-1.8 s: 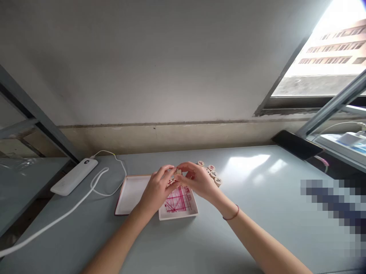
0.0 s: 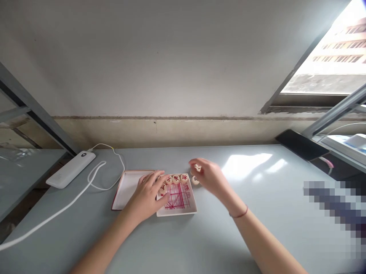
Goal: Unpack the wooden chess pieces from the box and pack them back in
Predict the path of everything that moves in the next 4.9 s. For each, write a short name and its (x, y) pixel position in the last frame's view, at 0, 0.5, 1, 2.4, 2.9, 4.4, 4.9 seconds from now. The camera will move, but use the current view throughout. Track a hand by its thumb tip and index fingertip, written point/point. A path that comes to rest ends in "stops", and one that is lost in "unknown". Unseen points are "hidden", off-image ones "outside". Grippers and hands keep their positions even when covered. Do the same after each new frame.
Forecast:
wooden chess piece, red character: hidden hidden hidden hidden (197, 159) (203, 159) (194, 167)
left hand: (165, 191)/(170, 178) (176, 182)/(180, 177) (176, 182)/(176, 167) (171, 190)/(172, 192) (172, 191)/(175, 183) (172, 190)/(175, 190) (171, 188)/(174, 183)
right hand: (194, 167)/(189, 166) (198, 165)/(197, 167) (182, 168)/(181, 165) (206, 166)/(197, 167) (195, 161)/(192, 159) (200, 161)/(203, 162) (193, 166)/(193, 164)

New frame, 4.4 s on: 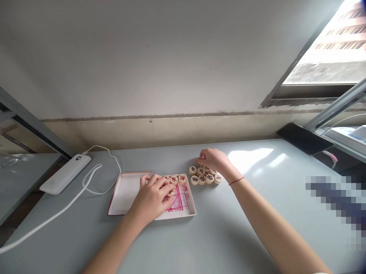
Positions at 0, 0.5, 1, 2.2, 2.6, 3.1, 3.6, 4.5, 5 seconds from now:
wooden chess piece, red character: (202, 158) (192, 167) (183, 179) hidden hidden hidden hidden hidden hidden
wooden chess piece, red character: hidden hidden hidden (200, 164) (180, 183) (175, 189) stops
wooden chess piece, red character: hidden hidden (212, 165) (212, 165) (212, 165) (212, 165) (211, 164) (189, 178) (185, 193)
left hand: (170, 193)/(173, 193) (169, 190)/(171, 184) (175, 189)/(181, 185) (177, 194)/(180, 195) (172, 190)/(177, 189) (172, 191)/(173, 176) (169, 192)/(172, 177) (183, 194)/(181, 175) (185, 193)/(187, 191)
right hand: (198, 160)/(202, 161) (191, 166)/(191, 164) (188, 176)/(185, 176) (199, 162)/(196, 163) (191, 183)/(181, 184) (179, 191)/(180, 194) (209, 159)/(206, 165) (191, 178)/(187, 174) (216, 157)/(210, 158)

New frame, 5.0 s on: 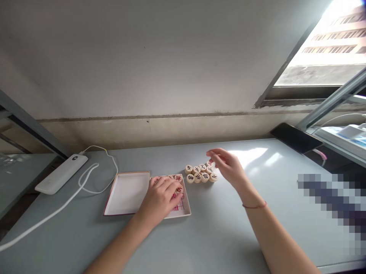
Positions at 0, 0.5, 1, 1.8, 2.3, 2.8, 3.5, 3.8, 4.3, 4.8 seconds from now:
wooden chess piece, red character: (209, 164) (209, 163) (186, 177) (179, 185) stops
wooden chess piece, black character: (189, 168) (189, 168) (189, 168) (189, 168) (188, 169) (169, 180) (157, 205) (158, 205) (157, 203) (157, 199)
left hand: (180, 191)/(182, 189) (180, 191)/(180, 191) (170, 193)/(173, 178) (169, 190)/(171, 178) (168, 189)/(168, 178) (168, 186)/(171, 173) (146, 192)/(148, 195) (155, 207)/(160, 207) (153, 206)/(166, 197) (156, 203)/(167, 185)
right hand: (210, 156)/(205, 157) (213, 167)/(206, 165) (186, 181)/(187, 182) (189, 168)/(188, 164) (189, 170)/(187, 164) (170, 182)/(169, 174) (157, 215)/(162, 214) (169, 190)/(173, 198) (196, 164)/(192, 166) (193, 167)/(191, 171)

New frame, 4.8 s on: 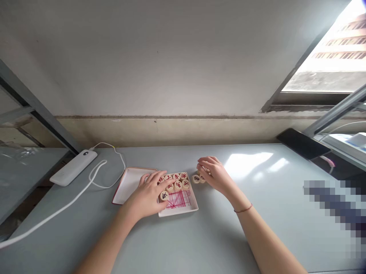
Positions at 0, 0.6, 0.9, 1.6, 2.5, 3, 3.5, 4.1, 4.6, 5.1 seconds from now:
wooden chess piece, black character: hidden (203, 169) (202, 168) (181, 180) (174, 196) (174, 197) (173, 197) hidden hidden hidden
wooden chess piece, black character: hidden hidden hidden hidden hidden (200, 170) (197, 168) (172, 196) (171, 194) (170, 190)
left hand: (163, 199)/(174, 183) (162, 199)/(174, 183) (162, 198)/(174, 182) (181, 192)/(182, 171) (171, 199)/(178, 196) (171, 199)/(177, 196) (168, 199)/(179, 188) (166, 201)/(174, 179) (165, 200)/(173, 179) (190, 219)/(187, 211)
right hand: (199, 167)/(197, 170) (201, 168)/(197, 168) (200, 168)/(197, 168) (182, 181)/(182, 177) (199, 167)/(200, 174) (199, 168)/(199, 168) (195, 169)/(194, 167) (175, 197)/(176, 199) (172, 197)/(178, 203) (204, 166)/(204, 167)

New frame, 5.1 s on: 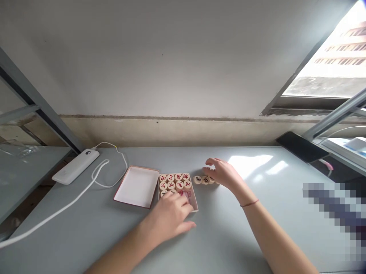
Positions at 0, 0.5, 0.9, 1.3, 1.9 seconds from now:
wooden chess piece, black character: (210, 168) (210, 167) (210, 166) (184, 180) hidden
left hand: (193, 219)/(189, 210) (183, 202)/(184, 205) (192, 209)/(190, 201) (184, 188)/(187, 173) (184, 192)/(183, 193)
right hand: (206, 167)/(206, 167) (208, 169)/(207, 169) (206, 167)/(205, 167) (181, 182)/(178, 180) (190, 175)/(190, 171)

